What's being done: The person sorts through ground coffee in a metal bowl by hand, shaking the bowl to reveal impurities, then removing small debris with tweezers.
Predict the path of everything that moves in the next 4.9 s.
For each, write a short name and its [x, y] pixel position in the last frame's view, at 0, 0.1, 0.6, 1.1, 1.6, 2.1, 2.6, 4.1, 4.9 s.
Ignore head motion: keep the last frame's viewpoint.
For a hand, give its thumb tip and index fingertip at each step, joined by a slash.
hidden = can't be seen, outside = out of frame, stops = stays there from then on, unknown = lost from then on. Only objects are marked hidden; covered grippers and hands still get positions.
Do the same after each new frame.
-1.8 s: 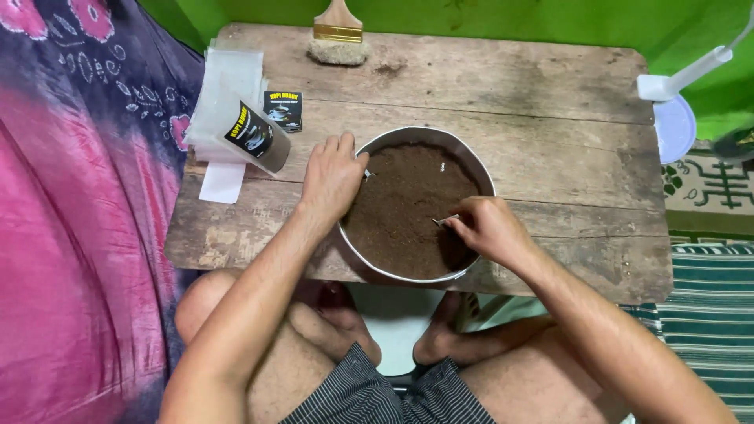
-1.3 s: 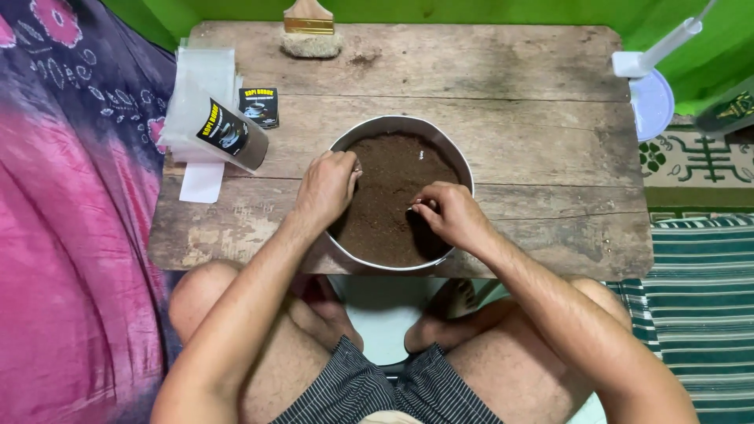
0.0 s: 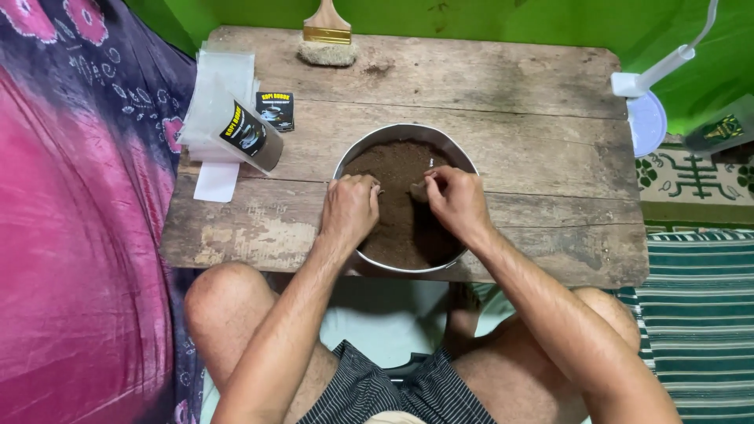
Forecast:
small plastic spoon: [379, 191] [373, 188] hidden hidden hidden [384, 187] [370, 164] hidden hidden
small plastic spoon: [419, 186] [429, 184] [442, 203] [440, 208] [449, 185] [444, 177] [424, 180] [431, 185] [432, 198]
left hand: [374, 190]/[375, 188] [368, 188]/[369, 188] [371, 205]/[371, 207] [375, 206]/[372, 211] [380, 213]/[380, 217] [375, 187]/[378, 184] [365, 166]/[367, 163] [367, 190]/[366, 193] [350, 192]/[349, 195]
right hand: [428, 182]/[426, 178] [438, 180]/[434, 175] [445, 208]/[444, 203] [452, 205]/[448, 201] [462, 185]/[459, 181] [455, 182]/[451, 178] [428, 183]/[426, 179] [442, 188]/[438, 183] [438, 203]/[437, 201]

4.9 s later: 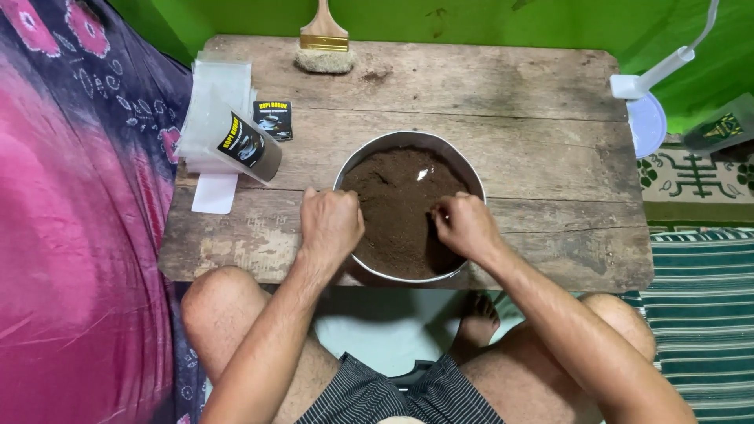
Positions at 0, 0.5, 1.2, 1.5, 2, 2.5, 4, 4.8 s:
small plastic spoon: hidden hidden hidden hidden [382, 214] [387, 222] [386, 193] [391, 187]
small plastic spoon: [432, 212] [432, 215] [432, 220] [441, 211] [431, 214] [433, 208] [445, 180] [421, 157]
left hand: [350, 209]/[349, 211] [360, 212]/[359, 217] [381, 227]/[382, 233] [372, 217]/[372, 221] [378, 219]/[383, 218] [382, 226]/[384, 229] [379, 195]/[382, 191] [387, 187]/[389, 184]
right hand: [438, 216]/[437, 214] [456, 214]/[458, 211] [436, 223]/[434, 224] [447, 215]/[445, 210] [433, 219]/[431, 215] [445, 208]/[440, 203] [454, 185]/[450, 182] [435, 165]/[428, 160]

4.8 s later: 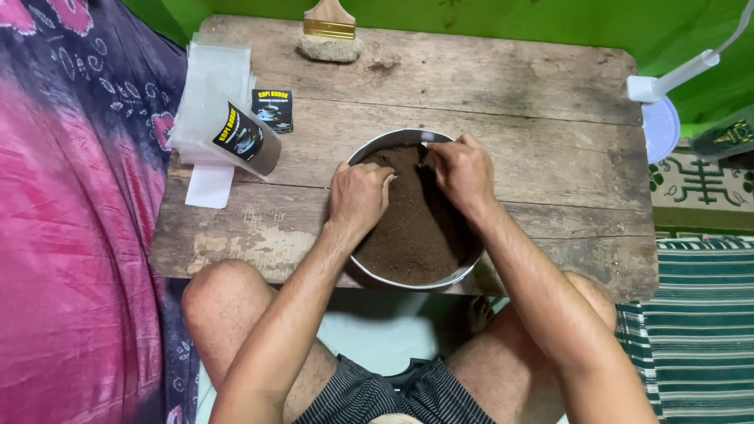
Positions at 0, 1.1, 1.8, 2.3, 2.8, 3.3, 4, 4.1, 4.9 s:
small plastic spoon: [392, 178] [378, 164] [393, 186] [386, 189] hidden hidden [371, 186] [373, 186] [393, 187]
small plastic spoon: [424, 147] [414, 177] [434, 178] [447, 178] [443, 187] [439, 198] hidden hidden [434, 171]
left hand: [388, 178]/[390, 175] [372, 171]/[377, 167] [386, 190]/[389, 186] [380, 193]/[382, 190] [348, 190]/[347, 191] [350, 203]/[347, 208] [365, 189]/[367, 188] [356, 178]/[361, 173] [384, 194]/[391, 190]
right hand: [439, 156]/[432, 151] [425, 182]/[423, 181] [463, 177]/[466, 178] [459, 195]/[463, 191] [449, 200]/[451, 199] [442, 204]/[443, 202] [457, 176]/[457, 174] [436, 189]/[435, 190] [445, 173]/[443, 174]

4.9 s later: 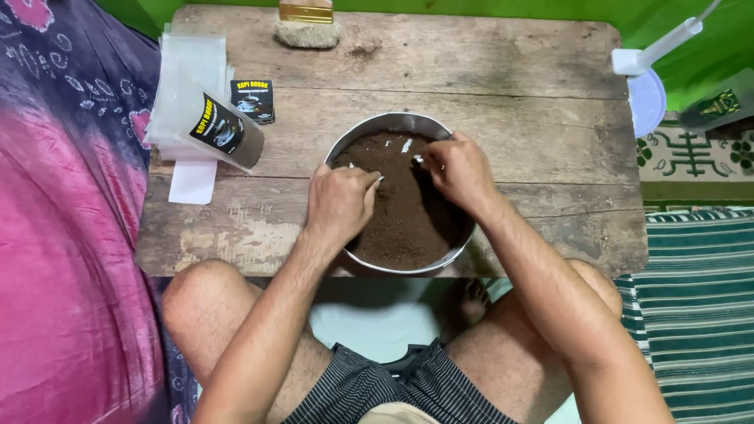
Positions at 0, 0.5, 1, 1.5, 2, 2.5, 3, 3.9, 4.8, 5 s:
small plastic spoon: [379, 179] [370, 187] [353, 198] [369, 202] [376, 208] [381, 210] [369, 213] [375, 216] [388, 219] [392, 252]
small plastic spoon: [421, 161] [425, 183] [419, 193] [419, 197] [423, 195] [437, 193] hidden hidden hidden [414, 206]
left hand: [371, 187]/[377, 182] [363, 193]/[367, 189] [345, 195]/[345, 198] [361, 209]/[363, 211] [370, 211]/[371, 213] [375, 209]/[378, 209] [356, 207]/[360, 207] [372, 224]/[373, 229] [383, 224]/[380, 221] [388, 246]/[385, 243]
right hand: [431, 163]/[430, 164] [434, 183]/[433, 181] [421, 196]/[421, 194] [423, 197]/[420, 195] [431, 189]/[428, 187] [446, 184]/[444, 184] [458, 186]/[463, 182] [431, 215]/[436, 215] [419, 232]/[423, 230] [425, 211]/[429, 209]

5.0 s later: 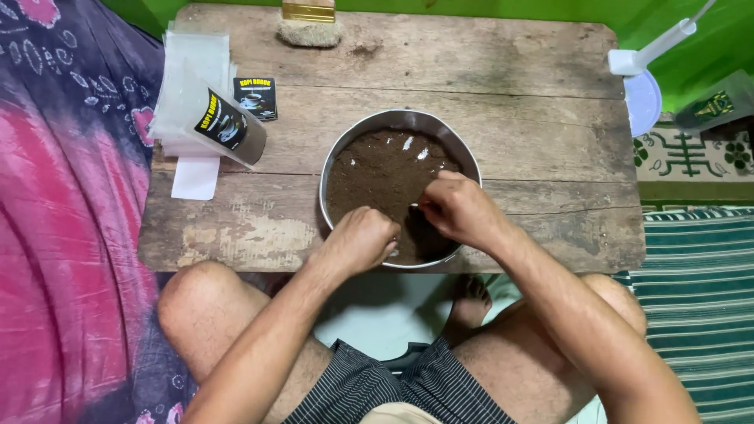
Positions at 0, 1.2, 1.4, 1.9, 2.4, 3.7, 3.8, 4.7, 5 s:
small plastic spoon: [394, 251] [390, 211] [385, 229] [380, 217] [372, 215] [391, 204] [405, 232] [347, 180] [351, 184]
small plastic spoon: [416, 205] [412, 235] [407, 229] [396, 212] [391, 195] [433, 229] [434, 222] [416, 184] [412, 160]
left hand: [390, 244]/[386, 242] [384, 212]/[381, 208] [378, 228]/[377, 227] [372, 216]/[368, 215] [365, 216]/[364, 216] [384, 206]/[383, 206] [394, 227]/[397, 225] [341, 183]/[340, 180] [347, 183]/[343, 182]
right hand: [427, 209]/[431, 208] [423, 241]/[427, 238] [415, 198]/[422, 202] [408, 203]/[410, 204] [403, 190]/[403, 189] [442, 227]/[443, 223] [444, 212]/[445, 208] [423, 187]/[423, 185] [419, 172]/[416, 172]

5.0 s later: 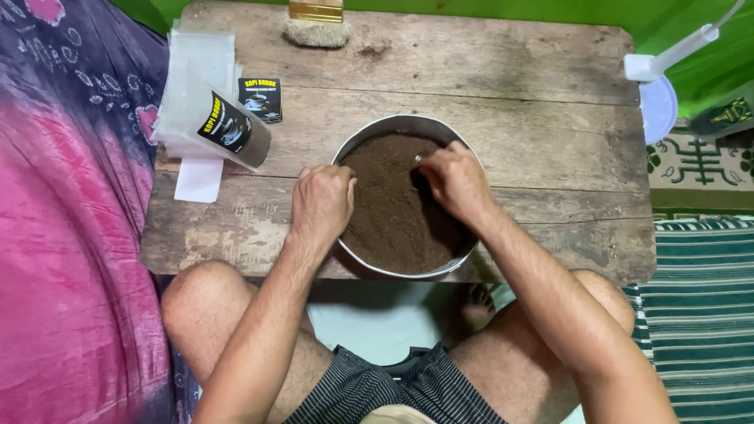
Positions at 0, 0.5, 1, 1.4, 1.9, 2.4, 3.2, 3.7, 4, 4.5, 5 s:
small plastic spoon: [356, 183] [364, 189] [372, 195] [377, 197] hidden hidden hidden [385, 188] [382, 182] [377, 171] [356, 160]
small plastic spoon: [418, 160] [427, 174] [436, 186] [437, 187] hidden hidden [424, 185] [439, 151] [420, 162] [413, 157] [423, 149]
left hand: [351, 182]/[347, 182] [356, 185]/[352, 184] [366, 191]/[364, 190] [368, 196]/[367, 195] [341, 201]/[340, 204] [382, 218]/[381, 220] [360, 178]/[360, 176] [380, 191]/[379, 189] [361, 176]/[361, 173] [370, 179]/[372, 176] [350, 163]/[353, 160]
right hand: [425, 172]/[421, 172] [424, 199]/[429, 201] [452, 186]/[449, 183] [454, 190]/[453, 186] [470, 200]/[476, 195] [436, 215]/[435, 215] [434, 185]/[432, 182] [454, 155]/[447, 151] [435, 163]/[429, 160] [424, 162]/[418, 154] [440, 152]/[432, 151]

